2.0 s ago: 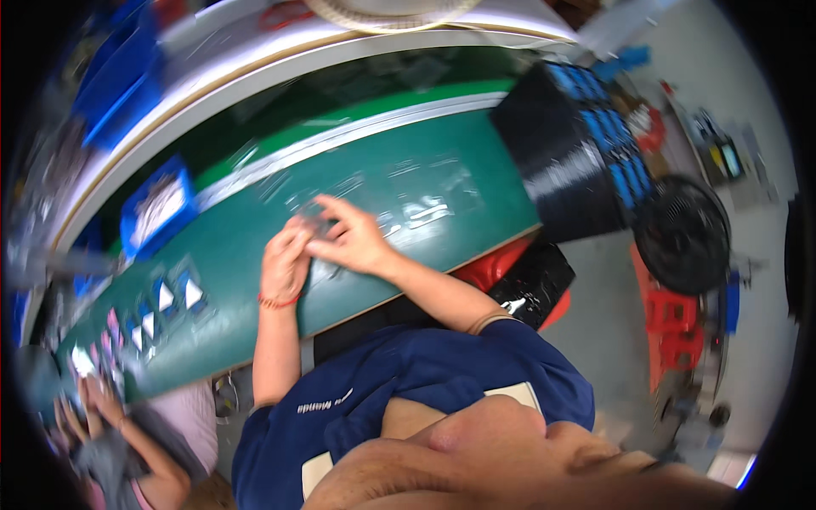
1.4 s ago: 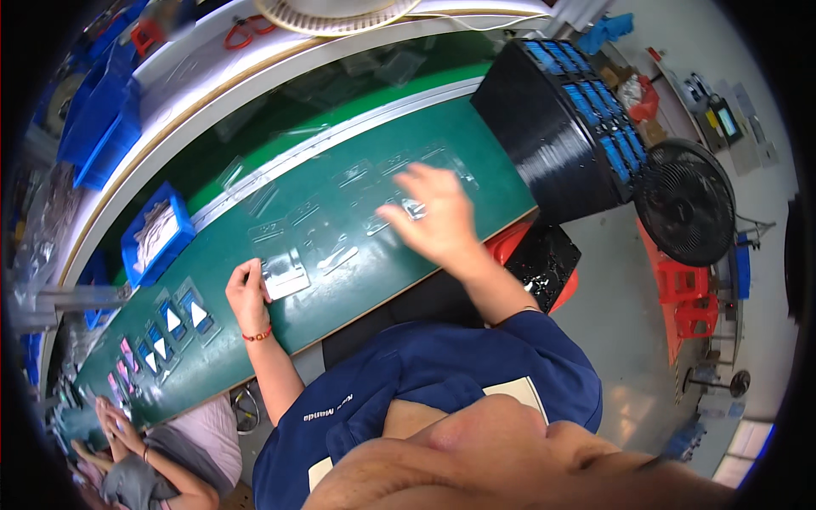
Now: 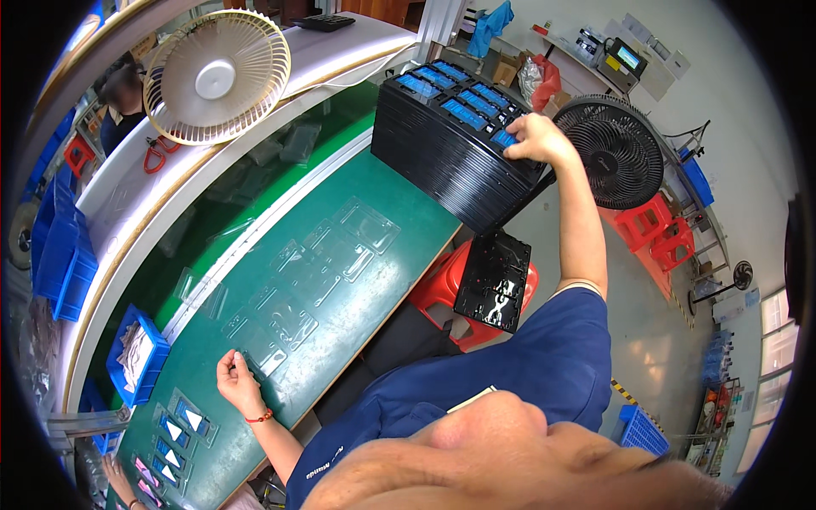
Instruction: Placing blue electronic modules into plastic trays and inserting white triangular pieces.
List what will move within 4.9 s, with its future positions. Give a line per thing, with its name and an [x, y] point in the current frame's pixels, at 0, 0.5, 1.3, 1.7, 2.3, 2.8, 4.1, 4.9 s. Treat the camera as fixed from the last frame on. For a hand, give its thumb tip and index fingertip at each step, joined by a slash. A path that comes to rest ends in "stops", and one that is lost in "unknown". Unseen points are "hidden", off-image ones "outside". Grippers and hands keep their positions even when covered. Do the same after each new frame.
blue electronic module: hidden hidden hidden hidden hidden [424, 127] [270, 376] [290, 351]
left hand: [235, 353]/[234, 352] [236, 353]/[235, 352] [235, 352]/[235, 351] [239, 354]/[239, 353] [244, 349]/[243, 348] [317, 336]/[294, 317] [291, 376]/[268, 361] [313, 359]/[296, 335]
right hand: [514, 150]/[515, 128] [489, 104]/[491, 88] [461, 110]/[463, 91] [465, 110]/[466, 90] [461, 112]/[467, 91] [418, 152]/[420, 131] [264, 337]/[251, 320] [291, 304]/[277, 287]

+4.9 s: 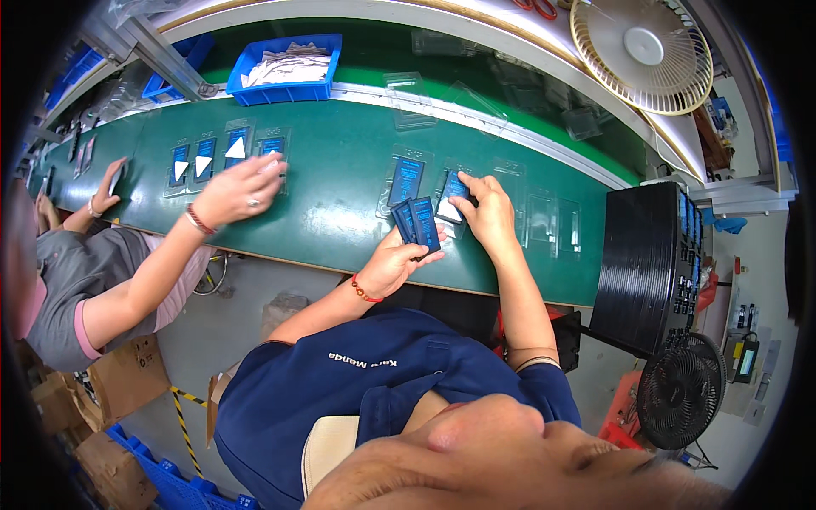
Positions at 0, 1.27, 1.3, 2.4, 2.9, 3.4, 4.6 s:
clear plastic tray: [542, 221] [542, 221] [542, 221] [542, 221] [542, 221] [542, 221] [524, 225]
clear plastic tray: [569, 228] [569, 228] [569, 228] [569, 228] [569, 228] [569, 228] [558, 245]
blue electronic module: hidden [488, 200] [488, 200] [447, 184] stops
blue electronic module: hidden hidden hidden [527, 240] [526, 241] [529, 237] [519, 223]
blue electronic module: [416, 223] [462, 227] [463, 227] [465, 217] [526, 233] [577, 239] [580, 250]
left hand: [425, 250]/[434, 220] [449, 247]/[453, 222] [450, 247]/[454, 222] [448, 232]/[448, 217] [506, 243]/[506, 225] [523, 253]/[505, 193] [513, 266]/[533, 241]
right hand: [457, 198]/[465, 176] [499, 209]/[507, 184] [499, 207]/[509, 183] [532, 242]/[539, 221] [528, 247]/[536, 234] [546, 236]/[549, 231] [562, 247]/[570, 229]

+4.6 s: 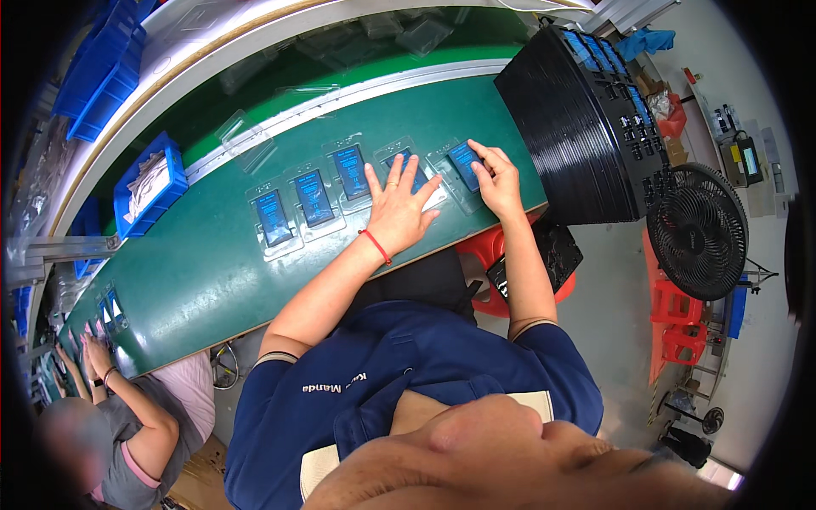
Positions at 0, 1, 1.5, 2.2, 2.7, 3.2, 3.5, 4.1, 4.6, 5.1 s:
clear plastic tray: [408, 173] [404, 170] [411, 173] [316, 212] stops
clear plastic tray: [462, 167] [455, 174] [449, 168] [356, 164] stops
blue electronic module: [408, 172] [403, 168] [409, 169] [321, 204] stops
blue electronic module: [467, 166] [457, 174] [448, 167] [359, 161] stops
bunch of white triangular pieces: hidden hidden hidden hidden hidden [142, 172] [131, 173] [120, 176] [190, 209] [204, 270]
left hand: [434, 213]/[438, 177] [454, 223]/[439, 172] [452, 217]/[439, 172] [172, 180]/[162, 169] [151, 171]/[156, 166] [140, 178]/[137, 170] [126, 182]/[125, 175] [114, 179]/[113, 177] [176, 215]/[174, 207] [205, 265]/[195, 259]
right hand: [476, 163]/[471, 141] [464, 177]/[464, 165] [449, 196]/[459, 162] [381, 216]/[370, 163] [360, 220]/[354, 169] unknown

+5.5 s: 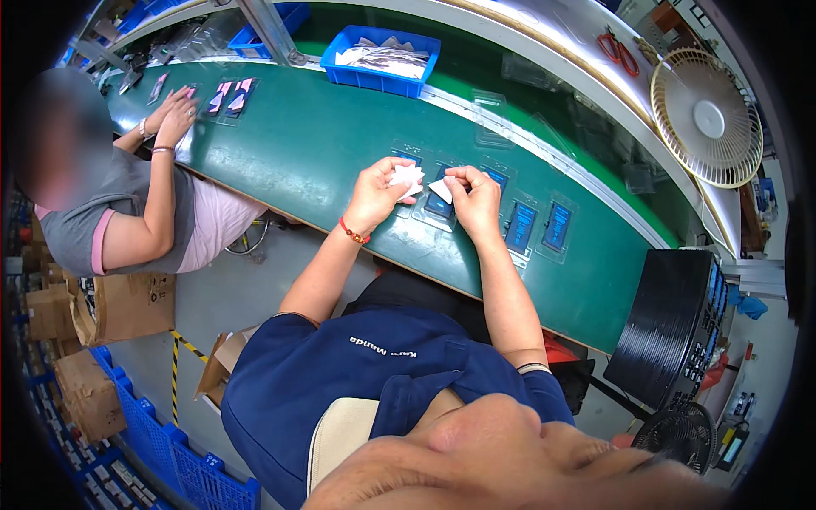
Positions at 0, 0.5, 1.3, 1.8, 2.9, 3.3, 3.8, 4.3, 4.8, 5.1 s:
clear plastic tray: [403, 176] [403, 176] [403, 176] [403, 176] [403, 176] [351, 169] [306, 149] [245, 124] stops
clear plastic tray: [439, 204] [439, 204] [439, 204] [439, 204] [439, 204] [399, 173] [368, 156] [294, 122] stops
clear plastic tray: [519, 229] [519, 229] [519, 229] [519, 229] [519, 229] [492, 193] [369, 145] stops
clear plastic tray: [556, 228] [556, 228] [556, 228] [556, 228] [556, 228] [533, 198] [421, 148] stops
blue electronic module: [404, 170] [404, 170] [404, 170] [404, 170] [404, 170] [355, 163] [311, 144] [248, 120] stops
blue electronic module: [440, 198] [440, 198] [440, 198] [440, 198] [440, 198] [399, 171] [368, 154] [294, 119] stops
blue electronic module: [520, 226] [520, 226] [520, 226] [520, 226] [520, 226] [491, 190] [370, 143] stops
blue electronic module: [556, 226] [556, 226] [556, 226] [556, 226] [556, 226] [533, 197] [422, 147] stops
white triangular piece: [387, 182] [382, 181] [382, 181] [382, 181] [382, 181] [347, 168] [307, 148] [253, 124] stops
white triangular piece: [441, 190] hidden hidden hidden [437, 192] [406, 177] [364, 154] [293, 119] stops
white triangular piece: hidden hidden hidden [501, 202] [332, 122] stops
white triangular piece: hidden hidden hidden hidden [514, 232] [480, 199] [332, 155] stops
white triangular piece: hidden hidden hidden hidden hidden [536, 205] [424, 152] stops
bunch of white triangular pieces: [407, 180] [433, 188] [471, 198] [442, 178] hidden hidden hidden hidden hidden hidden
left hand: [412, 182]/[415, 163] [436, 192]/[440, 158] [465, 185]/[473, 187] [443, 168]/[448, 168] [404, 76]/[404, 54] [418, 195]/[407, 160] [294, 136]/[284, 110] [472, 288]/[493, 288] [497, 308]/[516, 303] [503, 271]/[517, 262]
right hand: [446, 179]/[447, 175] [452, 192]/[455, 180] [481, 216]/[483, 207] [501, 213]/[502, 205] [508, 267]/[528, 220] [468, 236]/[489, 193] [393, 178]/[424, 127] [612, 252]/[629, 247] [621, 231]/[628, 226] [614, 164]/[633, 168]

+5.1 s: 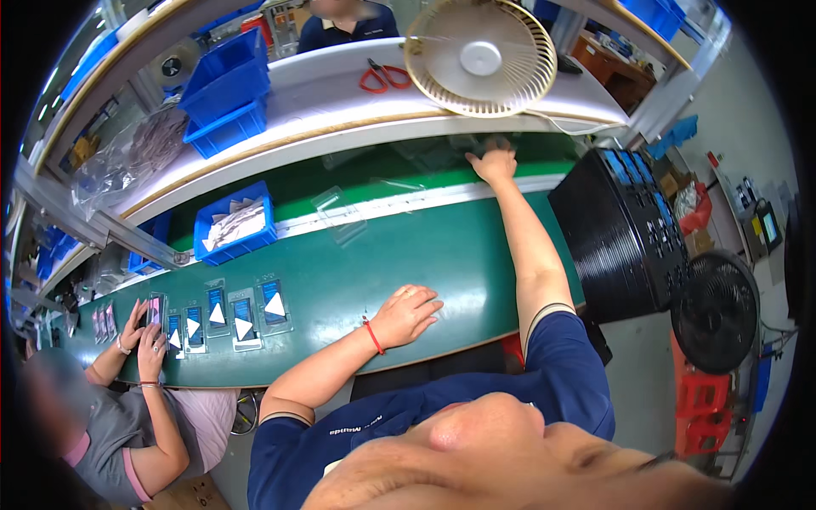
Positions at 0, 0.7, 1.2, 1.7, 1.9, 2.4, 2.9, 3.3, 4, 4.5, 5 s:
clear plastic tray: hidden hidden hidden [474, 240] [509, 250] stops
clear plastic tray: hidden [437, 209] [421, 256] [423, 268] [424, 271] [390, 272] stops
clear plastic tray: hidden hidden [399, 192] [399, 192] [399, 192] [399, 192] [454, 190] [548, 230] [492, 244] [480, 258] [480, 258]
left hand: [434, 321]/[440, 306] [417, 274]/[411, 257] [419, 267]/[407, 247] [411, 265]/[414, 269] [412, 264]/[418, 271] [370, 271]/[365, 270] [361, 268]/[357, 266] [369, 271]/[367, 270] [465, 256]/[467, 249] [493, 296]/[498, 263] [470, 301]/[474, 273]
right hand: [471, 156]/[490, 144] [475, 215]/[468, 219] [422, 286]/[435, 244] [464, 265]/[477, 244] [451, 276]/[471, 245] [414, 245]/[427, 213] [463, 212]/[469, 180] [555, 225]/[546, 215] [504, 249]/[525, 222] [511, 239]/[531, 223] [649, 203]/[658, 200]

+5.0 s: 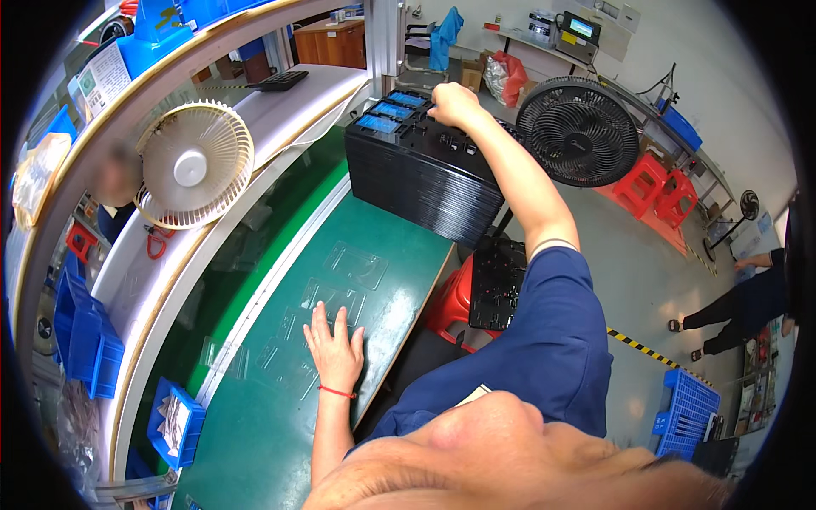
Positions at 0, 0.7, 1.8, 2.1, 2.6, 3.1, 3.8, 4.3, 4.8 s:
stack of blue electronic modules: hidden hidden [386, 122] [382, 117] [311, 338] [293, 411] [301, 396] [328, 359] [327, 361]
blue electronic module: hidden hidden hidden hidden hidden [287, 349] [293, 363] stops
left hand: [361, 332]/[342, 311] [343, 337]/[337, 330] [333, 333]/[330, 331] [333, 332]/[329, 330] [339, 340]/[309, 321] [303, 409]/[291, 395] [312, 394]/[295, 387] [329, 359]/[325, 345] [325, 361]/[326, 347]
right hand: [431, 119]/[437, 108] [401, 101]/[406, 92] [372, 128]/[377, 111] [368, 116]/[374, 95] [309, 342]/[296, 318] [280, 344]/[269, 340] [294, 360]/[279, 349] [320, 312]/[304, 301] [316, 315]/[296, 309]

